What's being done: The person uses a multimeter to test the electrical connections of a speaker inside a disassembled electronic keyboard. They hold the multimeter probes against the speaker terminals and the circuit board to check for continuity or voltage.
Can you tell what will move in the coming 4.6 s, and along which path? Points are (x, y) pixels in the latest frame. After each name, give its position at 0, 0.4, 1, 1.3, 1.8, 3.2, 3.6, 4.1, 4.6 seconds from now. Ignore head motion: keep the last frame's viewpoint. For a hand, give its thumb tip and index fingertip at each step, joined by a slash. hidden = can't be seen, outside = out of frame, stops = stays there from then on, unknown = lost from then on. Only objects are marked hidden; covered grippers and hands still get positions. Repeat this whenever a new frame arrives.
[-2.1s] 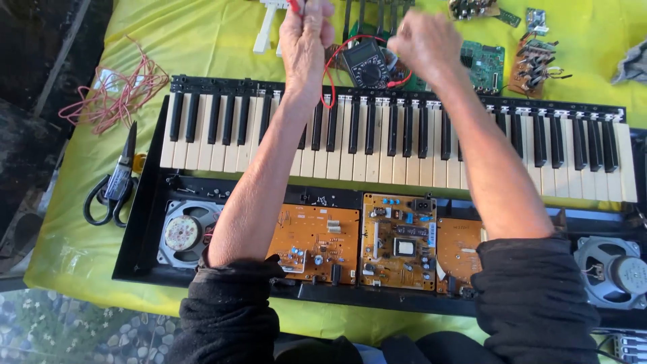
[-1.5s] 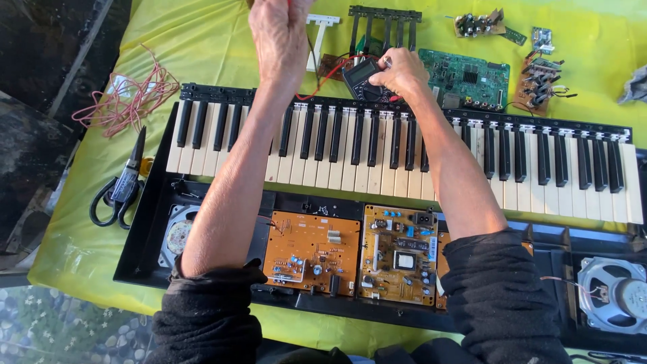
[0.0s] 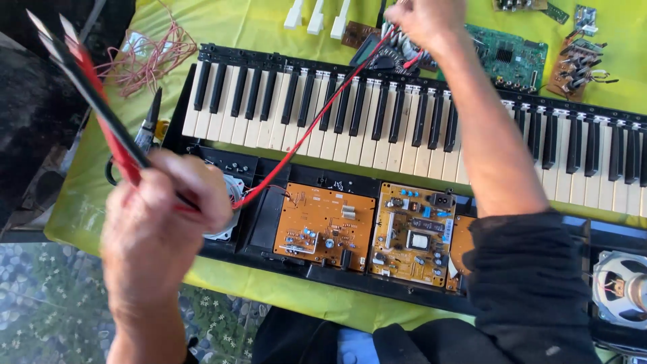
red multimeter probe: (105, 116) (189, 186) (185, 188) (189, 181) (181, 176) (47, 238) (49, 276) (52, 279) (69, 257)
black multimeter probe: (99, 106) (193, 186) (183, 184) (187, 177) (180, 172) (149, 251) (157, 267) (182, 261) (187, 253)
black digital multimeter: (382, 55) (369, 57) (362, 60) (365, 62) (365, 59) hidden (386, 81) stops
silver screwdriver: hidden hidden hidden hidden hidden hidden (292, 277) (263, 218) (264, 206)
left hand: (173, 172)/(207, 199) (227, 229)/(255, 242) (228, 229)/(259, 236) (235, 224)/(266, 231) (229, 222)/(265, 228) (120, 250)/(170, 235) (138, 269)/(180, 246) (167, 267)/(199, 246) (189, 252)/(209, 240)
right hand: (392, 18)/(402, 22) (351, 68)/(369, 42) (346, 57)/(372, 39) (339, 74)/(362, 49) (346, 50)/(369, 42) unknown

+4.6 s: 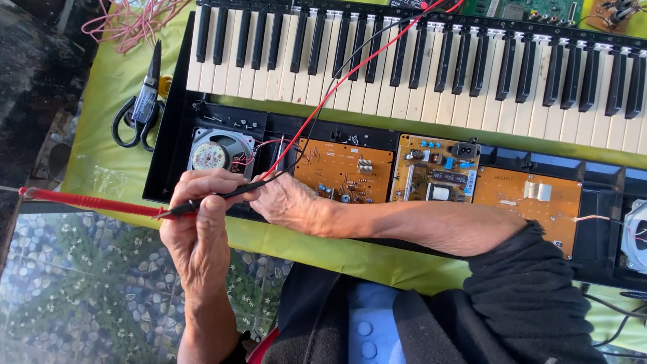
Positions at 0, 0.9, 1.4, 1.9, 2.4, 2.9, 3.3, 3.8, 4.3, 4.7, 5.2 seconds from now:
red multimeter probe: (86, 202) (160, 195) (202, 190) (218, 158) (184, 170) (223, 143) (223, 160) (201, 166) (211, 171) (218, 174) (219, 170)
black multimeter probe: (207, 200) (235, 172) (225, 212) (272, 150) (200, 179) (247, 140) (244, 152) (232, 154) (235, 157) (233, 155) (235, 151)
silver screwdriver: (279, 164) (278, 190) stops
left hand: (210, 198)/(229, 188) (224, 180)/(246, 154) (238, 173)/(247, 174) (208, 183)/(254, 152) (174, 172)/(200, 121) (237, 179)/(264, 154) (234, 167)/(230, 167) (221, 165)/(212, 164) (228, 165)/(220, 165) (231, 166)/(225, 165) (231, 163)/(225, 160)
right hand: (265, 199)/(256, 196) (275, 179)/(279, 166) (260, 201)/(254, 186) (238, 168)/(222, 160) (250, 225)/(260, 190) (225, 153)/(216, 150) (210, 174)/(211, 170) (220, 167)/(218, 164) (225, 165)/(229, 161) (225, 157)/(229, 158) (229, 152)/(235, 151)

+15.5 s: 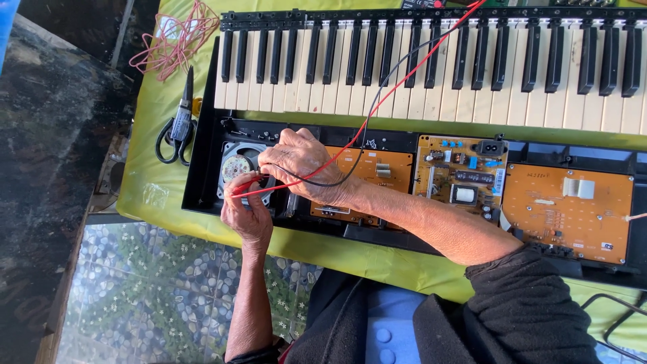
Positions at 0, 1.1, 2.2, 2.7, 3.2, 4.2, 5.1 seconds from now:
red multimeter probe: (243, 188) (238, 189) (241, 184) (243, 183) (236, 189) (248, 182) (258, 186)
black multimeter probe: (264, 172) (263, 175) (262, 171) (262, 170) (261, 173) (263, 171) (266, 186)
left hand: (255, 183)/(251, 179) (250, 184)/(248, 178) (250, 181)/(249, 178) (252, 179)/(251, 176) (248, 182)/(245, 179) (257, 179)/(254, 175) (269, 176)/(267, 177)
right hand: (256, 167)/(264, 167) (259, 166)/(261, 168) (261, 165)/(262, 165) (260, 165)/(261, 164) (260, 167)/(262, 167) (257, 170)/(265, 168) (256, 196)/(261, 180)

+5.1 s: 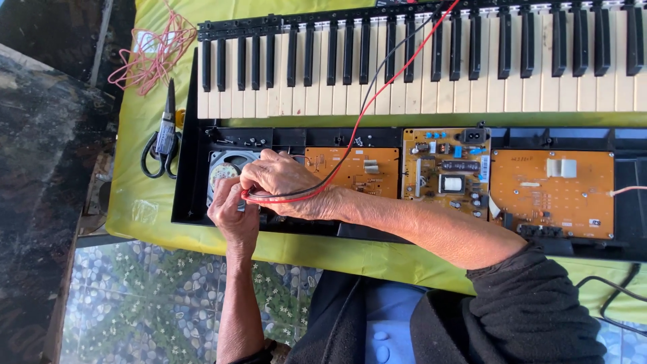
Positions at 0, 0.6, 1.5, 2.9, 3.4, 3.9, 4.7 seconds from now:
red multimeter probe: (245, 194) (242, 197) (216, 193) (218, 188) (226, 185) (235, 181) (243, 181)
black multimeter probe: (253, 193) (250, 194) (224, 183) (228, 178) (234, 176) (240, 173) (252, 171)
left hand: (255, 183)/(254, 184) (258, 178)/(254, 175) (234, 178)/(231, 176) (234, 176)/(236, 173) (237, 173)/(237, 171) (241, 171)/(243, 170) (247, 171)/(244, 166)
right hand: (244, 204)/(247, 188) (314, 284)/(310, 262) (392, 273)/(383, 281) (399, 265)/(383, 266) (382, 259)/(372, 269) (366, 259)/(363, 268) (246, 192)/(246, 168)

